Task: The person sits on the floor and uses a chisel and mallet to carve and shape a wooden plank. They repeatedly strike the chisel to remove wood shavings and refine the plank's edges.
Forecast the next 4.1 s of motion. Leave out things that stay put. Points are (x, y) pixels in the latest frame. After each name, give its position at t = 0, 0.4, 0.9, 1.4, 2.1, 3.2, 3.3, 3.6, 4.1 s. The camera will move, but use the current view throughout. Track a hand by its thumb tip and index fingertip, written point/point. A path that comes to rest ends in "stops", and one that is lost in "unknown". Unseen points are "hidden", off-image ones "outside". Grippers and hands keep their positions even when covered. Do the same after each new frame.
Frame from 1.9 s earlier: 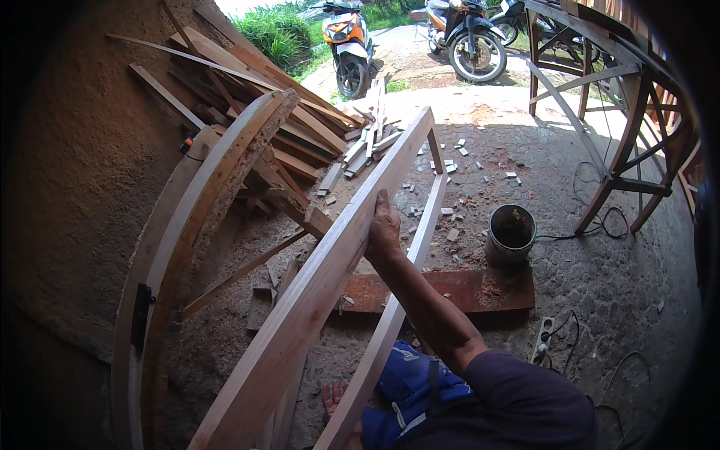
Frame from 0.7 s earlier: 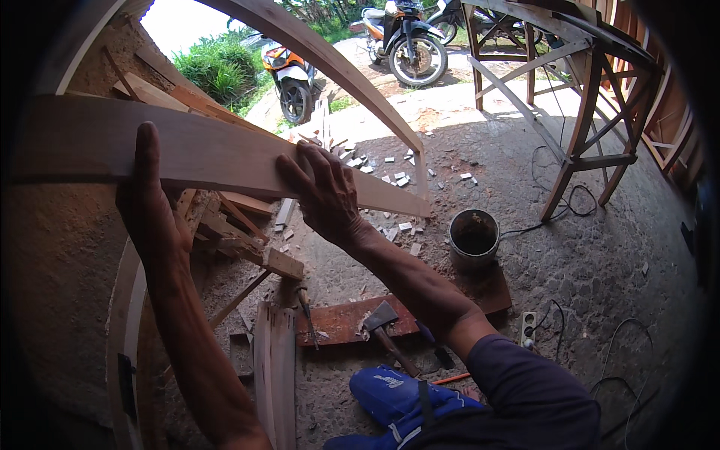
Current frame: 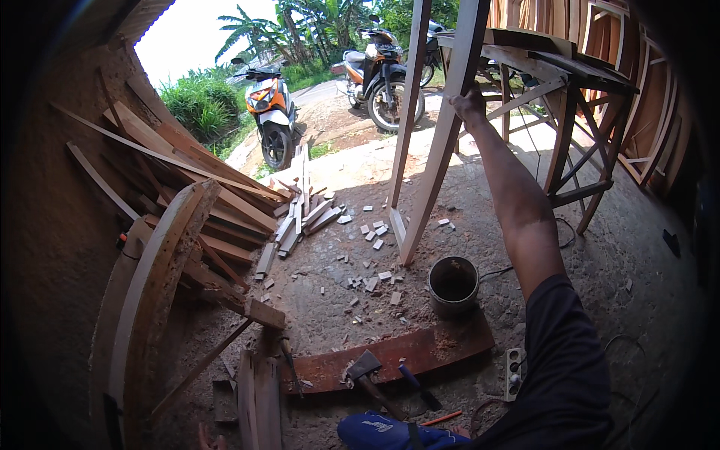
assembled rectangular wooden frame: (436, 112) (443, 121) (447, 165) (379, 234) stops
pair of long mortised wooden rails: (257, 411) (257, 411) (257, 411) (257, 411) (257, 411) (257, 411) (257, 411) outside outside
left hand: (225, 442)/(204, 429) outside outside outside outside outside outside outside outside
right hand: (449, 98)/(460, 85) (464, 103)/(471, 100) (492, 126)/(499, 125) (372, 368)/(366, 355) (349, 444)/(351, 434) (351, 446)/(353, 437) (350, 447)/(352, 437) (352, 447)/(355, 435) (356, 446)/(352, 435)

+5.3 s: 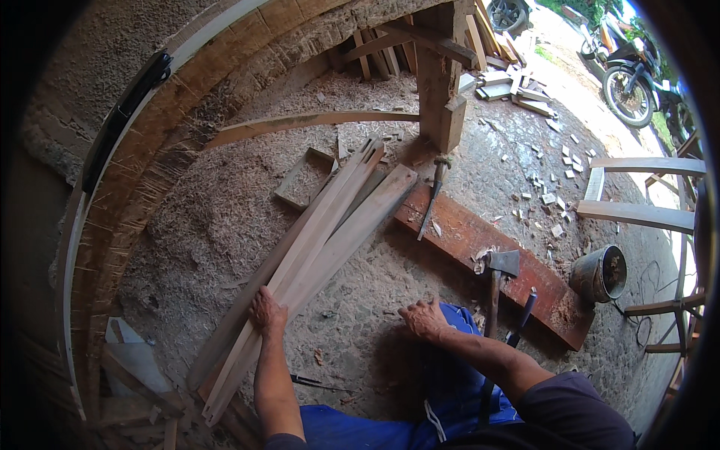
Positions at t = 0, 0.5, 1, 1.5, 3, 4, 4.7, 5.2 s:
pair of long mortised wooden rails: (292, 272) (336, 312) (355, 343) (357, 339) (390, 337) (405, 314) (413, 302) (429, 290)
left hand: (286, 307)/(265, 292) (309, 369)/(291, 355) (340, 380)/(325, 363) (356, 365)/(338, 341) (379, 360)/(360, 343) (447, 282)/(435, 259) (444, 285)/(431, 262) (454, 271)/(442, 251)
right hand: (401, 327)/(405, 315) (404, 319)/(402, 316) (407, 330)/(407, 314) (423, 307)/(422, 303) (501, 273)/(516, 266) (488, 289)/(505, 274) (486, 291)/(504, 277) (505, 282)/(514, 269)

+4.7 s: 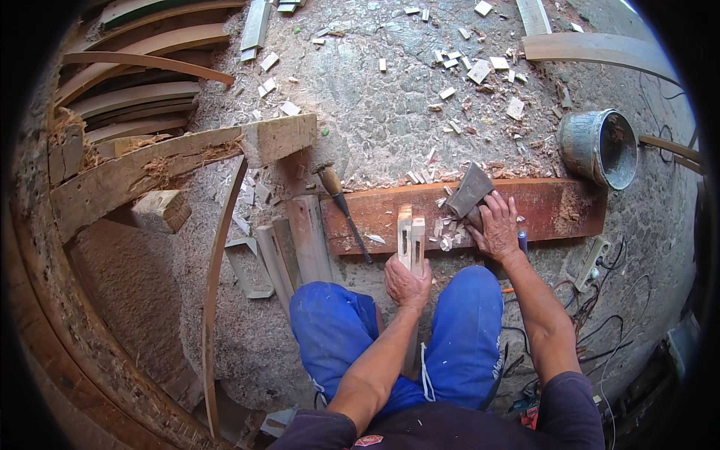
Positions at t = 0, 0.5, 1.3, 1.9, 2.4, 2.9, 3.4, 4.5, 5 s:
blue-handled chisel: (523, 245) (522, 236) (520, 223) (469, 370) (348, 426) (403, 333) (429, 298) (420, 279) (420, 275)
hatchet with wooden handle: (475, 209) (475, 209) (475, 209) (475, 209) (483, 196) (480, 177) (519, 220) (491, 235) (491, 236)
left hand: (425, 263)/(398, 255) (426, 240)/(400, 234) (353, 203)/(347, 201) (483, 333)/(490, 285) (374, 327)/(373, 296) (448, 266)/(436, 256) (453, 250)/(446, 241) (462, 228)/(435, 234) (460, 225)/(438, 232)
right hand: (471, 229)/(481, 206) (485, 207)/(488, 184) (521, 239)/(528, 223) (473, 280)/(486, 271) (489, 218)/(496, 194) (494, 224)/(498, 196) (497, 283)/(503, 257) (484, 261)/(481, 241) (482, 262)/(481, 241)

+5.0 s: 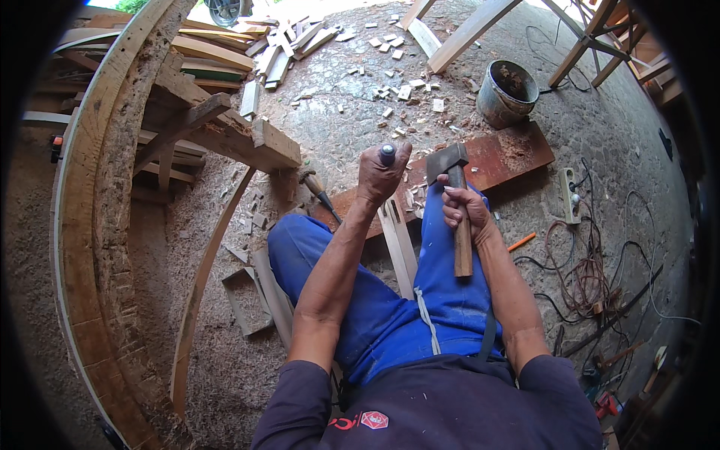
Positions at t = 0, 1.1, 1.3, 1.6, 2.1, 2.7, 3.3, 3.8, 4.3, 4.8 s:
blue-handled chisel: (386, 169) (372, 183) (374, 198) (381, 168) (379, 171) (362, 186) (372, 186) (371, 169) (376, 182) (377, 171)
hatchet with wooden handle: (457, 191) (401, 163) (406, 185) (432, 143) (438, 158) (398, 164) (385, 151) (416, 155) (425, 169) (412, 182)
left hand: (408, 145)/(398, 166) (398, 175)/(394, 160) (403, 181)/(397, 164) (398, 152)/(393, 161) (391, 155)/(387, 163) (386, 166)/(381, 152) (390, 171)/(384, 158) (391, 154)/(394, 150) (399, 168)/(400, 169) (396, 191)/(389, 173)
right hand: (449, 189)/(442, 179) (425, 191)/(412, 162) (422, 205)/(412, 179) (436, 178)/(436, 139) (437, 193)/(441, 153) (414, 186)/(408, 168) (407, 177)/(402, 156) (421, 184)/(417, 151) (424, 196)/(424, 164) (417, 202)/(411, 184)

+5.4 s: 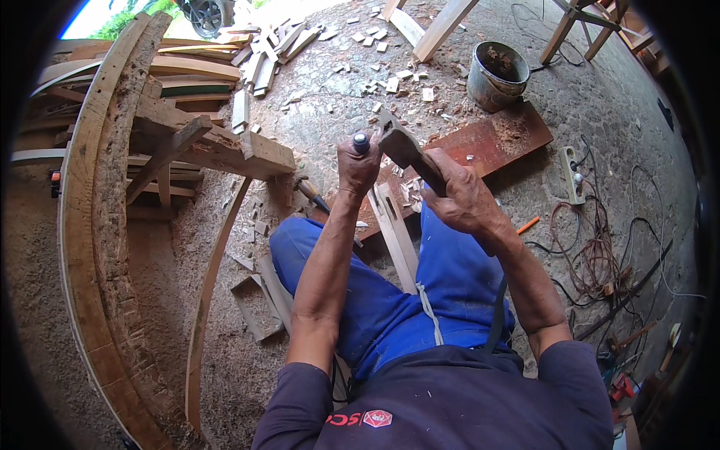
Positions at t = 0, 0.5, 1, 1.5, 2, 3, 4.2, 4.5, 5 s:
blue-handled chisel: (362, 157) (367, 158) (372, 158) (380, 174) (374, 195) (303, 302) hidden hidden hidden
hatchet with wooden handle: (419, 161) (384, 175) (449, 185) (461, 195) (410, 189) (487, 168) (479, 153) stops
left hand: (374, 138)/(369, 157) (373, 183)/(373, 176) (394, 132)/(382, 156) (397, 154)/(387, 177) (388, 169)/(387, 170) (311, 300)/(297, 303) (324, 129)/(310, 126) (333, 130)/(311, 124) (332, 126)/(317, 123)
right hand: (420, 188)/(417, 161) (399, 198)/(394, 176) (439, 213)/(440, 185) (443, 222)/(446, 191) (428, 204)/(423, 184) (488, 170)/(491, 155) (430, 156)/(432, 153) (433, 154)/(436, 152) (431, 146)/(434, 137)

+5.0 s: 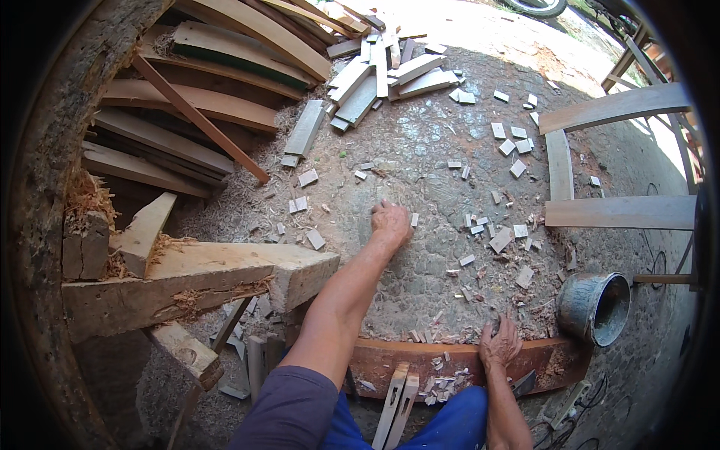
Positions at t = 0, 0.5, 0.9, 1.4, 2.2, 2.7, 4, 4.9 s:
short wide tenoned board: (359, 100) (359, 100) (361, 105) (411, 183) (420, 237) stops
short pale tenoned board: (350, 81) (350, 81) (350, 81) (350, 81) (350, 81) (350, 81) (326, 138) (329, 132)
left hand: (408, 228)/(393, 208) (345, 140)/(318, 120) (347, 136)/(329, 125) (411, 223)/(424, 221) (413, 244)/(406, 260) (338, 129)/(326, 124) (304, 150)/(318, 148) (388, 117)/(387, 111)
right hand: (489, 326)/(499, 316) (486, 335)/(494, 326) (485, 335)/(493, 326) (487, 334)/(493, 326) (489, 333)/(495, 325) (488, 338)/(494, 330) stops

